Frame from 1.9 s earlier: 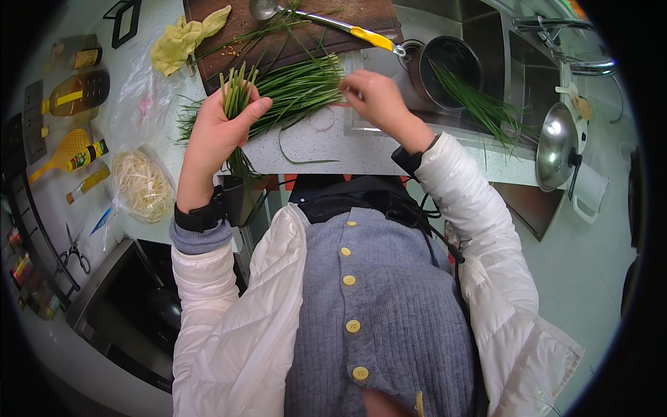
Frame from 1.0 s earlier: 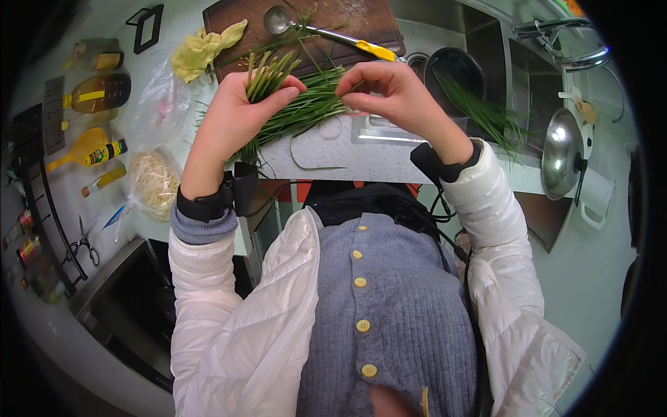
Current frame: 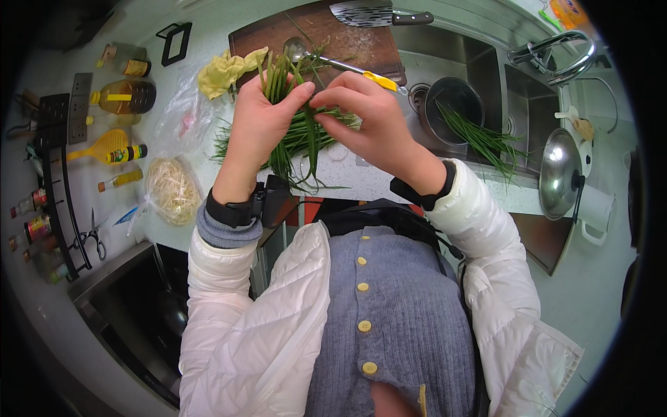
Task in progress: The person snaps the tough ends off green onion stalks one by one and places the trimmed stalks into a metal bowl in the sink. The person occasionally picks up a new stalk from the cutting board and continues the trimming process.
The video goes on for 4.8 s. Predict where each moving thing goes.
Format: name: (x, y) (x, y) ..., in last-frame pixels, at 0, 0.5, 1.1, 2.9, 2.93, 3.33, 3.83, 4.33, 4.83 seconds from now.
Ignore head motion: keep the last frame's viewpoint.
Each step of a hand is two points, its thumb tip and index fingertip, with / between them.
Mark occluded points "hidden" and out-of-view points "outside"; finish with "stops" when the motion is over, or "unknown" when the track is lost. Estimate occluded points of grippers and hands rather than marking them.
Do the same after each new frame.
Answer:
bunch of green onion stalks: (279, 104) (258, 111) (270, 131) (295, 123) (295, 123) (289, 122) stops
left hand: (310, 86)/(299, 92) (284, 83)/(278, 94) (300, 117)/(299, 115) (321, 127)/(317, 122) (321, 126)/(317, 123) (318, 120)/(317, 120) (315, 119)/(316, 122) (319, 122)/(314, 120) (318, 124)/(314, 130)
right hand: (323, 118)/(322, 106) (323, 126)/(320, 121) (314, 105)/(307, 106) (339, 108)/(335, 110) (339, 107)/(334, 108) (331, 108)/(330, 112) (334, 102)/(336, 114) (337, 95)/(335, 106) (327, 114)/(328, 116)

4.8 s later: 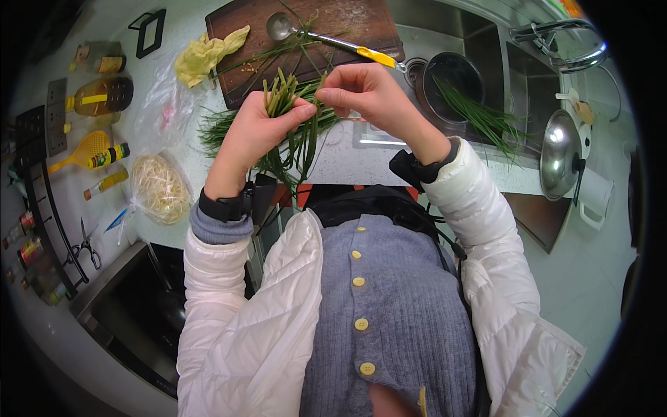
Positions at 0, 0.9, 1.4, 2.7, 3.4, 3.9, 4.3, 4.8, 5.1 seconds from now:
bunch of green onion stalks: (279, 115) (198, 149) (173, 132) (486, 116) (478, 115) stops
left hand: (312, 110)/(308, 116) (195, 114)/(202, 112) (146, 77)/(173, 70) (331, 55)/(331, 46) (314, 108)/(314, 100) (307, 119)/(307, 110) (304, 116)/(303, 98) (318, 100)/(319, 93) (322, 106)/(324, 94)
right hand: (322, 97)/(323, 99) (351, 30)/(341, 35) (336, 46)/(323, 37) (495, 110)/(499, 90) (374, 129)/(369, 120) (342, 90)/(346, 78) (348, 50)/(347, 41) (354, 99)/(354, 95) (347, 102)/(347, 99)

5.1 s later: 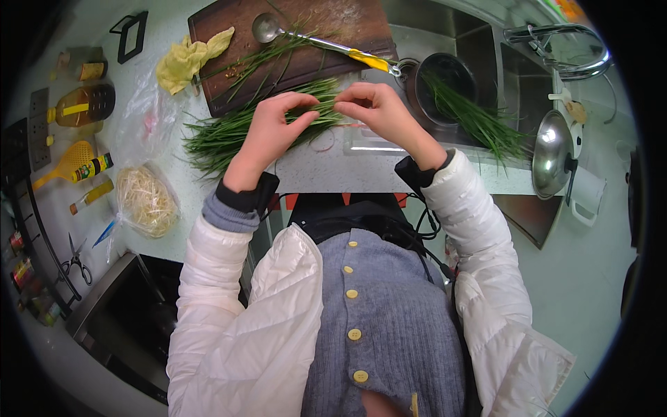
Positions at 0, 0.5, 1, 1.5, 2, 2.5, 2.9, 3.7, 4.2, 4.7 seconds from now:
bunch of green onion stalks: hidden (295, 119) (294, 113) (292, 147) (292, 128) (219, 118) (267, 115) (300, 152) (294, 135) (292, 133)
left hand: (312, 113)/(314, 101) (303, 111)/(305, 103) (303, 113)/(301, 97) (305, 122)/(307, 111) (298, 105)/(312, 107) (234, 97)/(241, 101) (287, 111)/(288, 96) (321, 121)/(335, 128) (324, 126)/(322, 124) (323, 129)/(316, 125)
right hand: (339, 110)/(339, 106) (339, 95)/(334, 101) (354, 85)/(342, 78) (341, 86)/(336, 95) (323, 95)/(320, 103) (347, 89)/(351, 89) (341, 112)/(341, 110) (335, 107)/(332, 115) (334, 108)/(335, 121) (334, 119)/(334, 122)

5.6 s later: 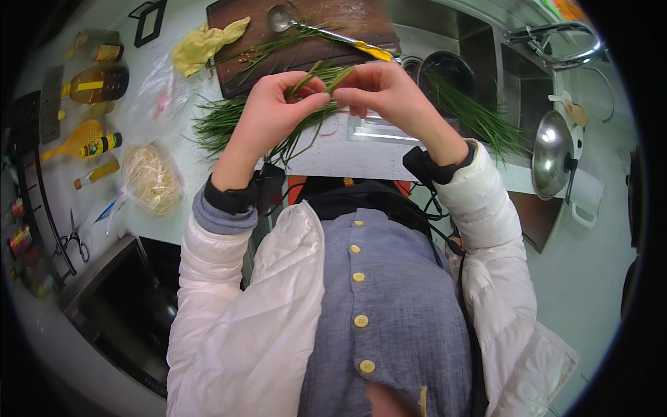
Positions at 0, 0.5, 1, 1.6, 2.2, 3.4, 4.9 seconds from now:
bunch of green onion stalks: (294, 104) (296, 108) (297, 116) (297, 116) (294, 113) (262, 89) (279, 120)
left hand: (325, 99)/(324, 93) (324, 100)/(321, 96) (318, 93)/(322, 93) (316, 93)/(318, 94) (314, 93)/(317, 95) (285, 80)/(284, 81) (304, 100)/(306, 103)
right hand: (337, 94)/(335, 96) (338, 89)/(334, 97) (336, 83)/(331, 94) (325, 84)/(330, 95) (326, 87)/(326, 98) (344, 91)/(345, 84) (350, 51)/(345, 57)

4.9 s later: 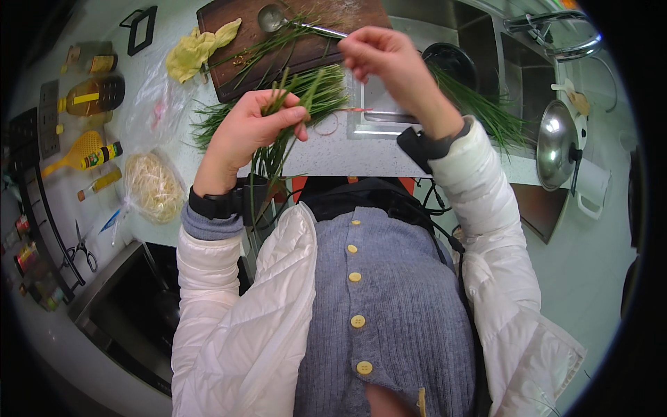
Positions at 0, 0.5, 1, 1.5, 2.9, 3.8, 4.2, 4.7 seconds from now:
bunch of green onion stalks: (274, 125) (215, 122) (270, 96) (273, 104) (273, 110) (223, 109) (203, 107) (274, 105)
left hand: (298, 103)/(301, 106) (226, 92)/(230, 111) (304, 85)/(302, 88) (311, 106)/(306, 106) (314, 102)/(314, 105) (239, 77)/(241, 93) (179, 53)/(200, 55) (312, 97)/(317, 95)
right hand: (343, 50)/(339, 56) (344, 91)/(343, 87) (330, 84)/(331, 85) (326, 82)/(327, 85) (342, 73)/(339, 81) (349, 93)/(347, 85) (340, 93)/(341, 87) (326, 78)/(318, 80)

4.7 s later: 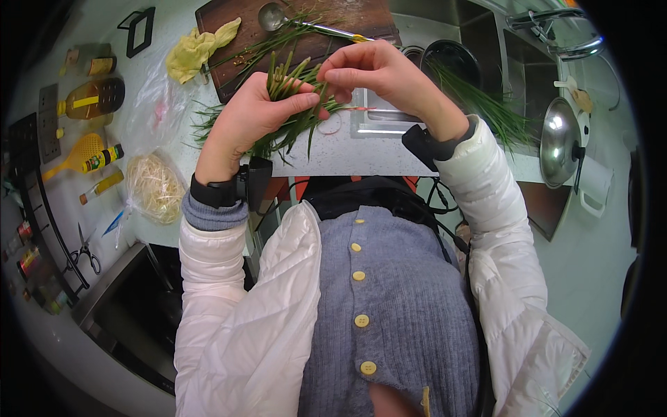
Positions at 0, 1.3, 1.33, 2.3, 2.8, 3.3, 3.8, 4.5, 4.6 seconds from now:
bunch of green onion stalks: (277, 106) (230, 124) (224, 124) (267, 102) (282, 113) (277, 118) (275, 115) (285, 113) (283, 114)
left hand: (316, 98)/(320, 95) (239, 91)/(251, 87) (228, 89)/(239, 86) (301, 100)/(301, 91) (318, 105)/(320, 101) (306, 97)/(309, 97) (308, 101)/(307, 98) (316, 95)/(318, 94) (311, 97)/(310, 103)
right hand: (330, 79)/(321, 80) (350, 30)/(347, 18) (349, 37)/(348, 21) (342, 89)/(346, 88) (326, 89)/(330, 93) (327, 79)/(321, 76) (329, 69)/(323, 81) (321, 86)/(325, 94) (326, 79)/(329, 87)

